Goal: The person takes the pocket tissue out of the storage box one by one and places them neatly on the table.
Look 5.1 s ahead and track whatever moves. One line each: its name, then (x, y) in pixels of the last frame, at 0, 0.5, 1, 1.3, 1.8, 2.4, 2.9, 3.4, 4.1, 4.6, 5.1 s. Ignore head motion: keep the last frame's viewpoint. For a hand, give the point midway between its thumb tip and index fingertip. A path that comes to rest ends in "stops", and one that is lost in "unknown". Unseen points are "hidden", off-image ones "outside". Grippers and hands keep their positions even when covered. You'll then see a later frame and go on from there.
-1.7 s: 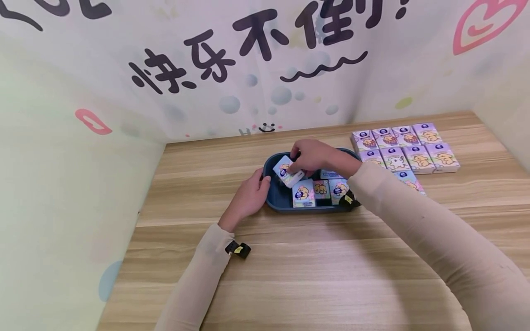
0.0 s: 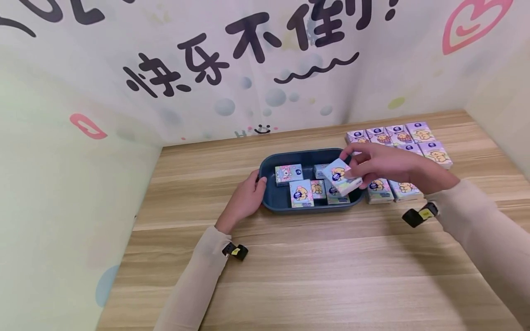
blue cartoon tissue pack: (341, 177) (367, 176) (397, 176) (418, 177) (436, 179) (432, 181) stops
right hand: (342, 167) (369, 166) (400, 168) (419, 168) (438, 172) (437, 176) (434, 179) (390, 170) (323, 169) (299, 176) (291, 191)

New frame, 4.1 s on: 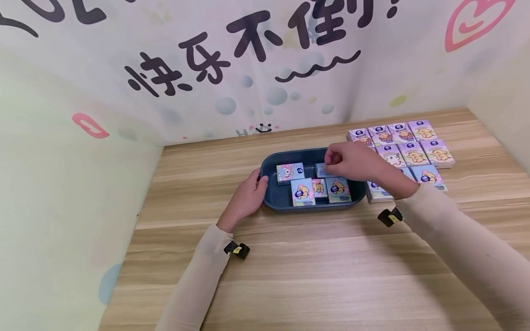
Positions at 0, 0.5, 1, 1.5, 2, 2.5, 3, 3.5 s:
blue cartoon tissue pack: (302, 192) (302, 192) (303, 193) (305, 194) (300, 193) (311, 187) (337, 179) (372, 175)
right hand: (324, 167) (300, 175) (292, 190) (296, 190) (295, 189) (307, 177) (335, 168) (372, 161)

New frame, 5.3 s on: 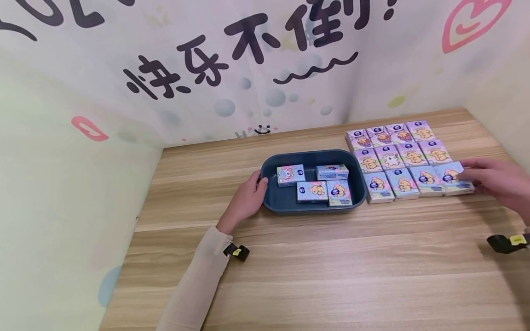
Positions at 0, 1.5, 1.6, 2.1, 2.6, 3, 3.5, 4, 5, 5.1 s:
blue cartoon tissue pack: (332, 172) (332, 172) (332, 172) (332, 172) (329, 175) (329, 175) (331, 179) (332, 183) (361, 176) (367, 178)
right hand: (455, 168) (369, 161) (358, 161) (327, 159) (323, 175) (324, 179) (323, 183) (321, 178) (357, 167) (364, 168)

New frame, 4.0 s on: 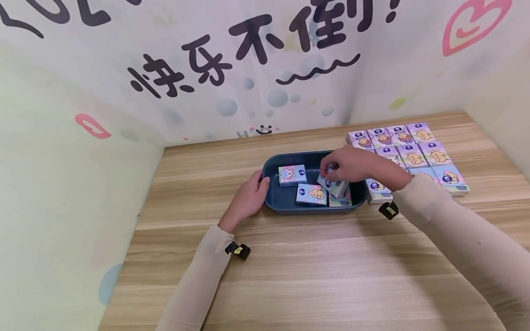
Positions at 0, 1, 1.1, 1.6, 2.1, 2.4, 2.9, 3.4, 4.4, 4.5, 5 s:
blue cartoon tissue pack: (334, 183) (363, 176) (370, 178) (391, 200) (391, 215) (393, 217) (394, 212) (390, 215) stops
right hand: (323, 178) (358, 167) (365, 169) (386, 191) (386, 206) (388, 209) (392, 210) (388, 201) (314, 181) (311, 184) (307, 191)

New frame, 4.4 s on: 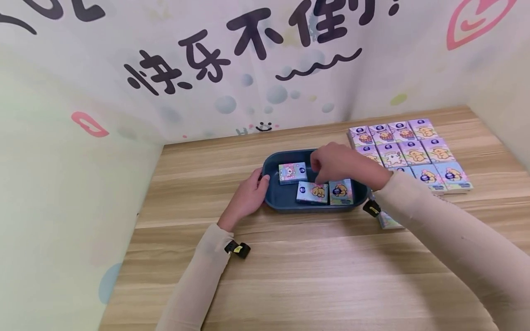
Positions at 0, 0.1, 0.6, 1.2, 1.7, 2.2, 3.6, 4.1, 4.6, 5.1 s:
blue tissue pack with yellow puppy: (312, 192) (312, 192) (313, 193) (311, 195) (317, 187) (346, 182) (421, 208) stops
right hand: (314, 179) (311, 182) (307, 189) (306, 191) (312, 178) (342, 171) (423, 200) (423, 203) (407, 191) (364, 172)

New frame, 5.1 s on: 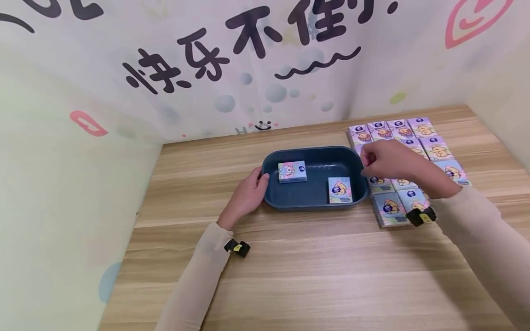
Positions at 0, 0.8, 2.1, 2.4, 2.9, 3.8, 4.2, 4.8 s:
blue and pink tissue pack: (291, 171) (291, 171) (294, 183) (296, 186) (305, 178) (334, 168) (363, 173) (425, 193)
right hand: (363, 171) (310, 163) (287, 180) (289, 182) (297, 176) (331, 159) (362, 163) (421, 179)

